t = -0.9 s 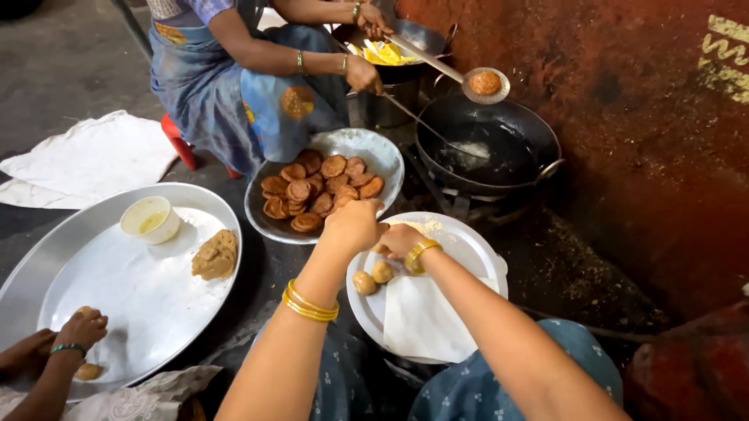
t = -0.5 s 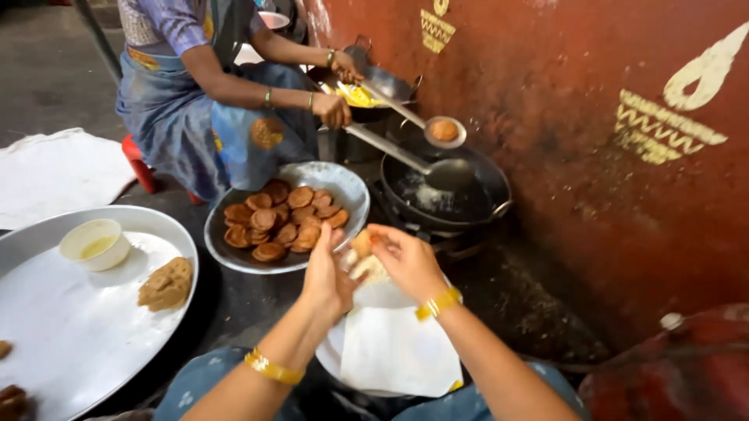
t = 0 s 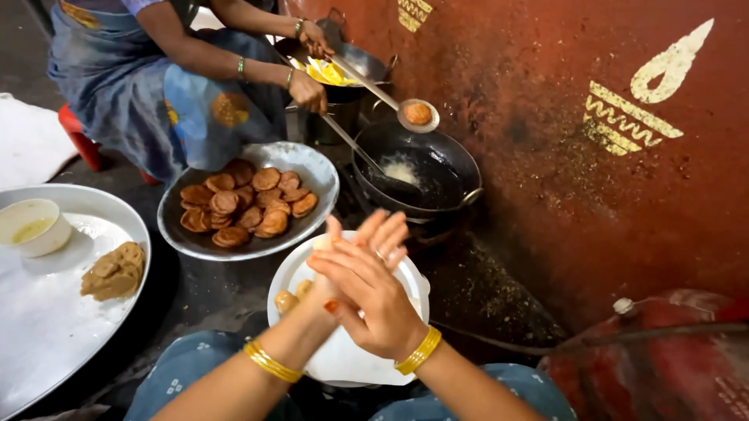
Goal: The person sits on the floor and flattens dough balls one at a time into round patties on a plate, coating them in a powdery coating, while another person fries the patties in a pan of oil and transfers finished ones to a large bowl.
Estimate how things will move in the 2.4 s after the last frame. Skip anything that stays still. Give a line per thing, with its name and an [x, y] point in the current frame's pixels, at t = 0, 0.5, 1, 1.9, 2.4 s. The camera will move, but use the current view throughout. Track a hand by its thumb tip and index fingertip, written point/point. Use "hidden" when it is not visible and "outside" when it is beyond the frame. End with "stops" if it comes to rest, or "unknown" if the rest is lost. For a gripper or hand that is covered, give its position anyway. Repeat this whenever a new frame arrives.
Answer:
left hand: [328, 220]/[383, 210] [346, 217]/[395, 216] [383, 240]/[424, 241] [368, 231]/[415, 233] [353, 231]/[402, 236]
right hand: [327, 299]/[315, 260] [348, 297]/[333, 259] [367, 320]/[350, 301] [360, 346]/[349, 300] [354, 318]/[350, 270]

